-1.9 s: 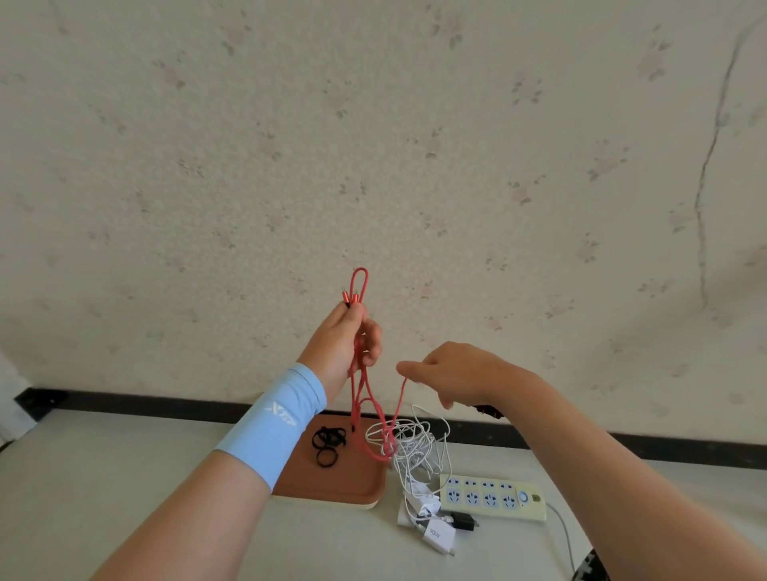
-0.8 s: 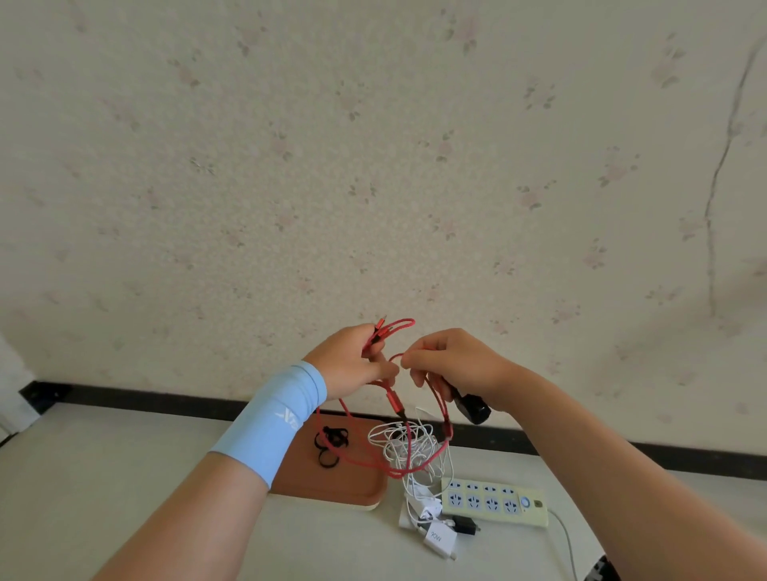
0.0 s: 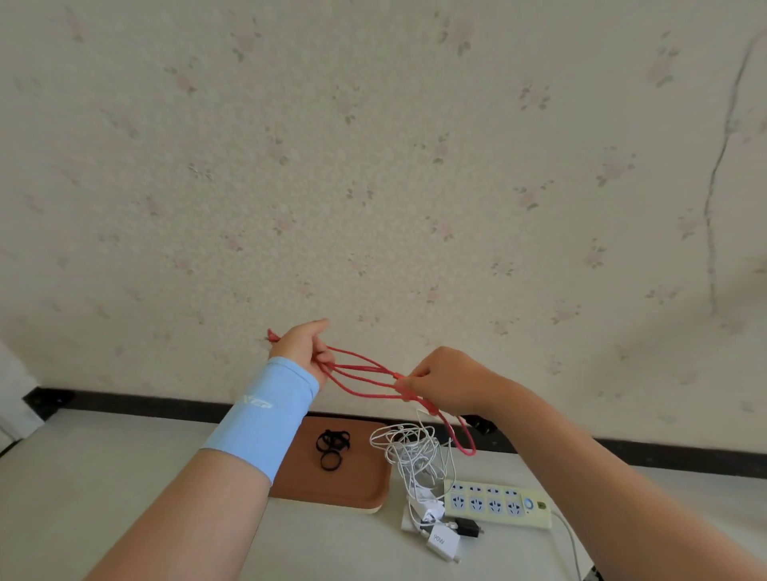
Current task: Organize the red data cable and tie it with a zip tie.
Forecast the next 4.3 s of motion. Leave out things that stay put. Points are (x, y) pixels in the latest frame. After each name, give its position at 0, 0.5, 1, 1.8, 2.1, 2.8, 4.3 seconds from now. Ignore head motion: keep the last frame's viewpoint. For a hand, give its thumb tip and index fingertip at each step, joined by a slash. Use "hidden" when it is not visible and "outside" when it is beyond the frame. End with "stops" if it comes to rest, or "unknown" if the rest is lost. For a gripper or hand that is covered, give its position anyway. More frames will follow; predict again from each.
red data cable with black charger: (374, 377) (365, 391) (384, 399) (418, 405) (355, 364) (392, 362) (374, 354)
left hand: (324, 330)/(316, 333) (280, 308)/(295, 325) (352, 292)/(362, 305) (390, 378)/(381, 383) (320, 368)/(321, 373) (368, 339)/(373, 337) (360, 370)/(351, 385)
right hand: (392, 377)/(407, 401) (398, 423)/(411, 437) (362, 395)/(366, 394) (406, 361)/(413, 383) (451, 353)/(462, 390) (391, 389)/(398, 391) (425, 331)/(430, 353)

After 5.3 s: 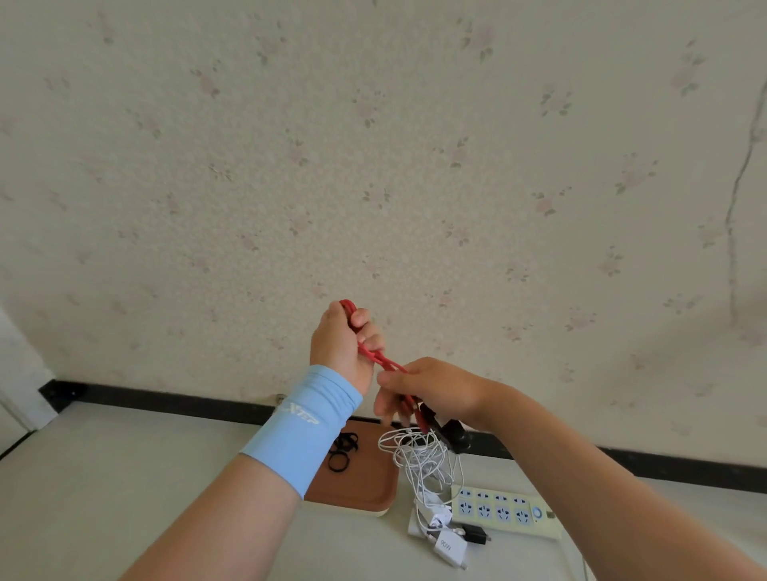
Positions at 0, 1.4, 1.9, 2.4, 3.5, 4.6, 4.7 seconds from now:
red data cable with black charger: (386, 362) (400, 369) (388, 362) (376, 379) (388, 407) (312, 415) (309, 424)
left hand: (340, 304)/(352, 312) (393, 375)/(391, 392) (415, 332)/(394, 353) (400, 357)/(397, 325) (408, 389)/(420, 407) (321, 400)/(321, 411) (318, 407)/(318, 418)
right hand: (377, 376)/(376, 410) (402, 380)/(412, 402) (380, 358)/(381, 393) (412, 350)/(407, 364) (374, 332)/(380, 348) (345, 389)/(344, 394) (357, 409)/(352, 414)

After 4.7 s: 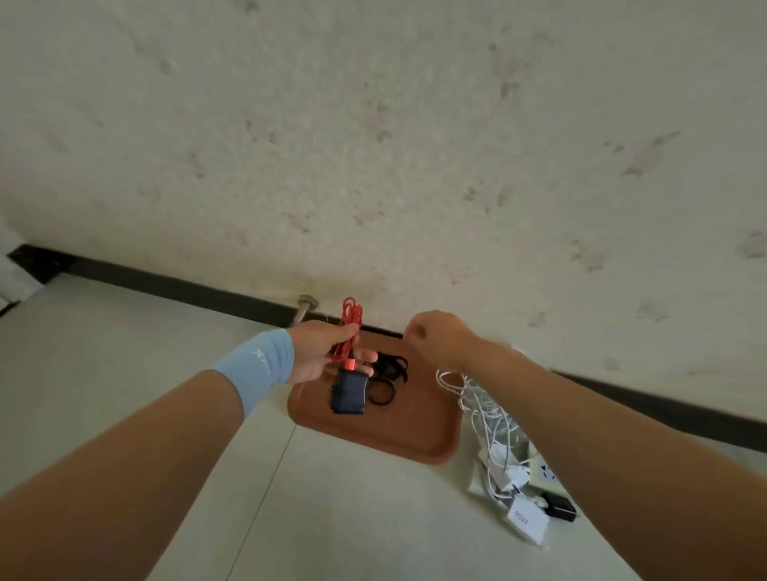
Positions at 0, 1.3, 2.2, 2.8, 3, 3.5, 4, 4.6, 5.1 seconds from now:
red data cable with black charger: (348, 352) (344, 382) (359, 359) (329, 371) (342, 359) (360, 349) (403, 293) (755, 340) (756, 372)
black cable tie: hidden (378, 365) (375, 350) (413, 350) (405, 350) (383, 334) (440, 297) outside (752, 270)
left hand: (360, 327)/(361, 346) (356, 360)/(353, 378) (369, 337)/(371, 355) (339, 346)/(339, 358) (353, 341)/(355, 344) (376, 330)/(379, 344) (438, 261)/(434, 283) outside outside
right hand: (415, 334)/(406, 339) (388, 370)/(387, 372) (372, 349)/(380, 353) (416, 348)/(415, 351) (404, 347)/(412, 355) (379, 326)/(391, 345) (466, 320)/(446, 330) unknown

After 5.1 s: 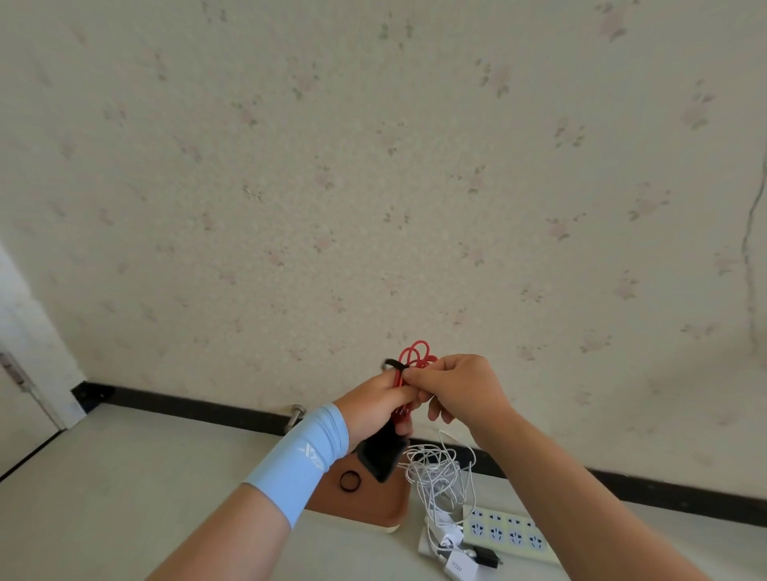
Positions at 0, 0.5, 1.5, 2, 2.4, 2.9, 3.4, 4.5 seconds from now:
red data cable with black charger: (405, 389) (408, 373) (427, 434) (412, 408) (408, 402) (398, 419) (389, 422) (391, 418)
black cable tie: (394, 367) (406, 367) (412, 398) (401, 380) (403, 384) (401, 399) (395, 403) (397, 406)
left hand: (419, 390)/(424, 397) (399, 345)/(415, 372) (427, 405)/(421, 428) (415, 373)/(399, 403) (416, 369)/(412, 395) (403, 385)/(401, 408) (401, 380)/(395, 408) (406, 398)/(389, 415)
right hand: (406, 374)/(420, 389) (414, 378)/(414, 389) (436, 399)/(418, 406) (416, 381)/(410, 377) (426, 377)/(413, 369) (416, 389)/(397, 390) (405, 399)/(397, 350) (405, 428)/(405, 385)

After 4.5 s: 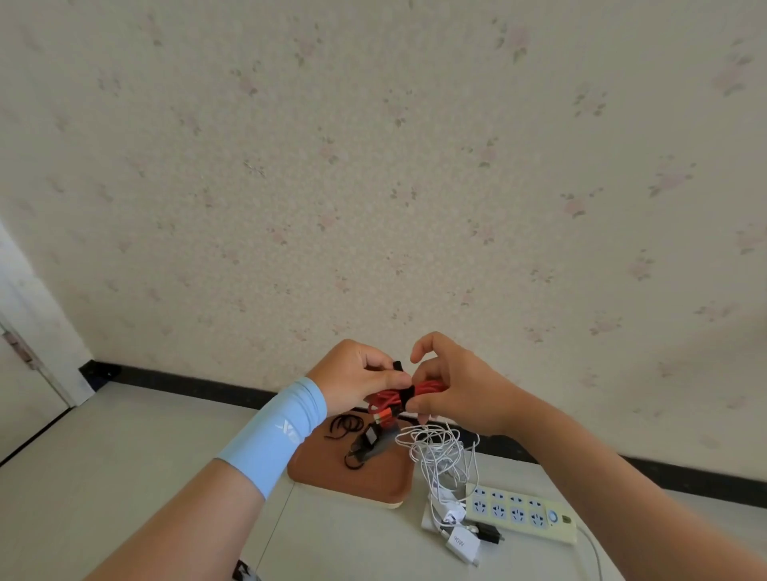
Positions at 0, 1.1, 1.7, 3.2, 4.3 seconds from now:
red data cable with black charger: (398, 398) (416, 360) (405, 379) (403, 364) (367, 447)
black cable tie: (404, 386) (410, 355) (409, 387) (406, 357) (355, 446)
left hand: (413, 377)/(395, 394) (422, 355)/(416, 359) (414, 378)/(406, 367) (400, 362)/(399, 320) (352, 453)/(357, 441)
right hand: (411, 407)/(412, 365) (422, 349)/(412, 359) (414, 383)/(407, 359) (407, 360)/(418, 327) (375, 455)/(371, 453)

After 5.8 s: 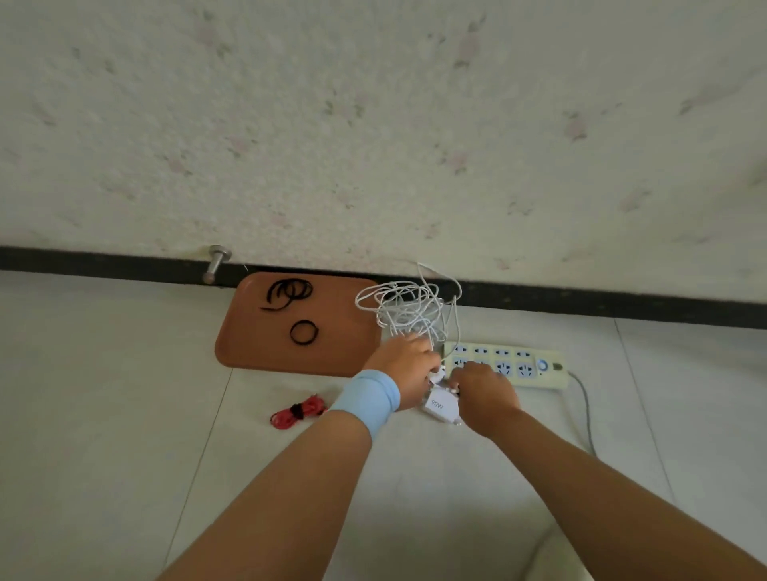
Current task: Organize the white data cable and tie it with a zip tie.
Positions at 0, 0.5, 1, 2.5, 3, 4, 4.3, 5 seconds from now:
tangled white cables with chargers: (413, 326) (417, 324) (435, 341) (471, 310) (531, 301) (508, 276) (480, 331) (508, 309)
left hand: (426, 369)/(435, 360) (414, 349)/(414, 352) (414, 313)/(415, 306) (499, 85)/(524, 57) (525, 242)/(524, 244) (469, 200)/(497, 176) (501, 146)/(511, 178) (487, 46)/(467, 21)
right hand: (467, 392)/(449, 379) (481, 399)/(465, 378) (473, 322)/(475, 329) (512, 158)/(503, 203) outside/(633, 51) (556, 69)/(538, 107) outside/(549, 45) (515, 121)/(493, 152)

